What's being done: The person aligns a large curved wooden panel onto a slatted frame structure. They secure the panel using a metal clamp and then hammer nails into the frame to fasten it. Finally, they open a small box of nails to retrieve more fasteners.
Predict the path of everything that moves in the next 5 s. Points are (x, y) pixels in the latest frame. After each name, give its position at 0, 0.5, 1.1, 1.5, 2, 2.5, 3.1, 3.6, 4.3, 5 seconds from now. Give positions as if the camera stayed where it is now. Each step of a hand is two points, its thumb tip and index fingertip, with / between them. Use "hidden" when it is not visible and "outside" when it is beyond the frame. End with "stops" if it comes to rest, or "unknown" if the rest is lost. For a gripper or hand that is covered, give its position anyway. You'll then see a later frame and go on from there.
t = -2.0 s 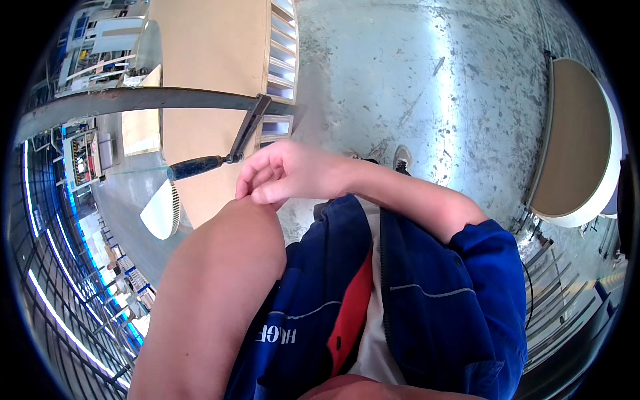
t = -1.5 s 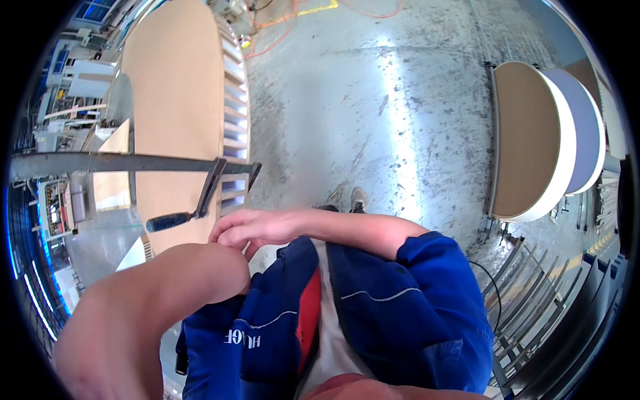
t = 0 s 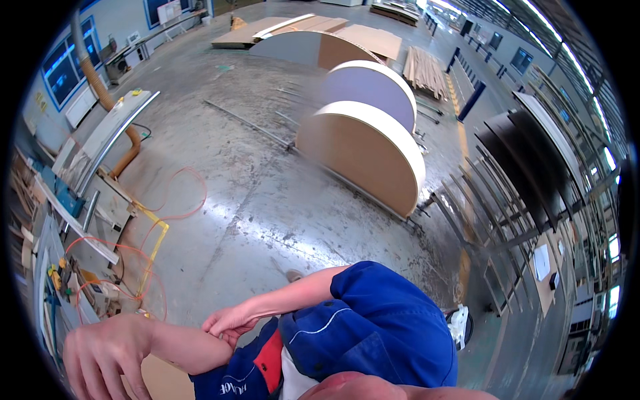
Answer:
large curved wooden panel: (160, 378) (160, 378) (160, 378) (160, 378) (160, 378) (160, 378) (142, 390) (141, 382) (153, 397) outside
right hand: (205, 335)/(203, 349) (157, 321)/(158, 335) (115, 305)/(111, 316) unknown

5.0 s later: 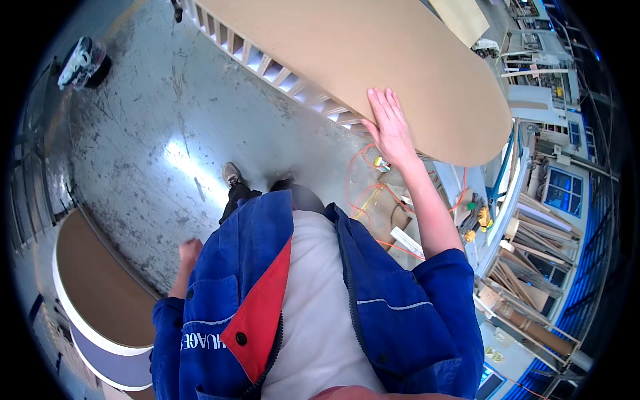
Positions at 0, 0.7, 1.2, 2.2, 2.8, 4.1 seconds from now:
large curved wooden panel: (370, 50) (370, 50) (370, 50) (379, 29) (389, 30) (354, 27)
left hand: (193, 240)/(194, 241) (197, 210)/(199, 210) (267, 119)/(267, 107) (324, 89)/(323, 82) (325, 92)/(320, 91) (275, 132)/(272, 114)
right hand: (363, 120)/(371, 90) (330, 99)/(341, 61) (316, 94)/(332, 50) (331, 97)/(337, 49) (329, 95)/(337, 49) (313, 91)/(332, 48)

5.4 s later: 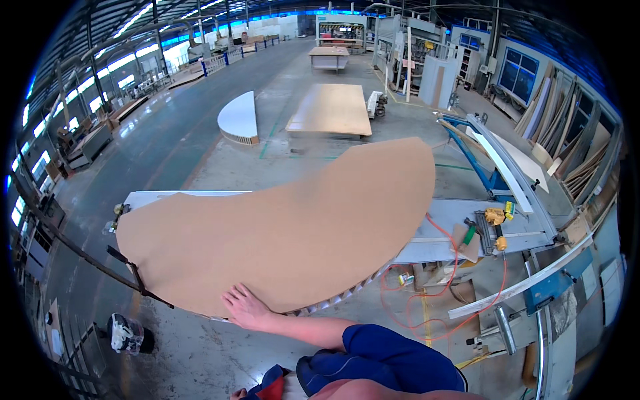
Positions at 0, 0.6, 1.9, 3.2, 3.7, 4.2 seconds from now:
left hand: (243, 373)/(246, 378) (201, 358)/(205, 360) (164, 315)/(167, 311) (157, 294)/(142, 278) stops
right hand: (232, 320)/(225, 296) (233, 319)/(231, 295) (121, 247)/(131, 238) (116, 245)/(120, 247) (112, 259)/(121, 254) (115, 255)/(123, 255)

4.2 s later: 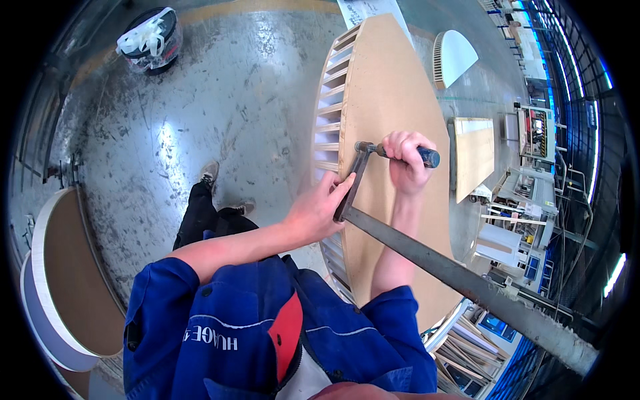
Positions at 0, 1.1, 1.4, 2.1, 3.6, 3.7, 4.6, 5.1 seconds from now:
metal bar clamp with blue handle: (372, 227) (391, 173) (387, 150) (349, 209) (334, 239) (335, 241) (320, 239) (354, 288)
left hand: (340, 219)/(353, 175) (335, 179)/(341, 159) (334, 157)/(332, 148) (330, 183)/(330, 179) (343, 230)/(339, 217) (343, 229)/(339, 217) (328, 240)/(327, 227) (338, 271)/(351, 242)
right hand: (409, 142)/(406, 155) (409, 114)/(405, 128) (416, 129)/(418, 128) (430, 173)/(433, 171) (417, 247)/(413, 243) (418, 249)/(414, 244) (400, 223)/(407, 216) (407, 232)/(416, 233)

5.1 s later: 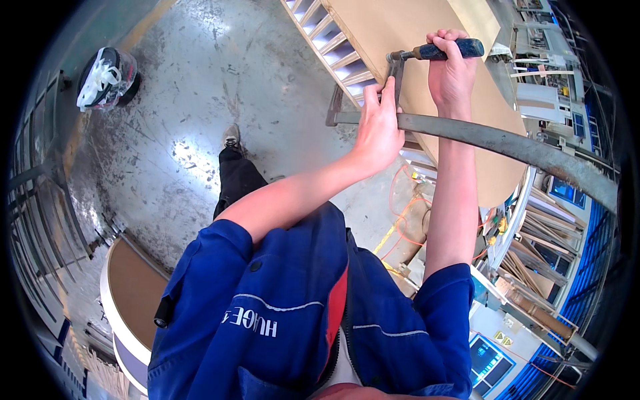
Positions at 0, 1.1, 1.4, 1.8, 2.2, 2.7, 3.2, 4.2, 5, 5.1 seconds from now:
metal bar clamp with blue handle: (420, 124) (426, 140) (427, 137) (428, 132) (430, 130) (431, 128) (438, 127) (421, 114) (422, 131) (424, 132)
left hand: (395, 122)/(389, 81) (401, 137)/(392, 88) (402, 136)/(389, 87) (408, 132)/(388, 82) (415, 128)/(390, 80) (417, 139)/(396, 84) (419, 137)/(400, 83) (374, 83)/(375, 72) (402, 149)/(399, 109) (405, 148)/(403, 108)
right hand: (438, 38)/(448, 35) (434, 48)/(454, 54) (440, 56)/(443, 31) (437, 51)/(435, 27) (436, 50)/(437, 30) (435, 53)/(438, 34) (432, 53)/(442, 41) (447, 65)/(445, 42) (432, 57)/(445, 44) (430, 64)/(443, 43)

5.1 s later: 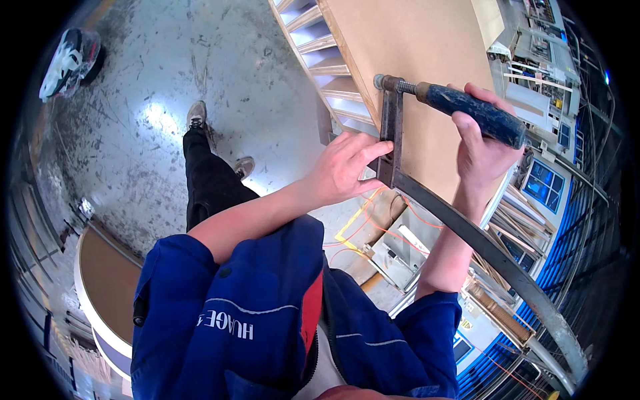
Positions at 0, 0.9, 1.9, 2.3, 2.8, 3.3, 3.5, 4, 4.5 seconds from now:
metal bar clamp with blue handle: (412, 188) (408, 175) (408, 171) (407, 170) (403, 168) (441, 197) (435, 196) (447, 198) (430, 174)
left hand: (385, 187)/(393, 147) (384, 174)/(390, 151) (383, 168)/(392, 157) (378, 161)/(394, 155) (377, 164)/(392, 156) (468, 118)/(466, 84) (471, 102)/(445, 98) (480, 125)/(446, 111) (436, 106)/(414, 88)
right hand: (445, 108)/(470, 83) (511, 188)/(495, 154) (532, 128)/(498, 143) (519, 188)/(507, 170) (548, 165)/(512, 150) (431, 181)/(422, 150) (404, 150)/(394, 138) (398, 145)/(389, 137) (394, 136)/(384, 129)

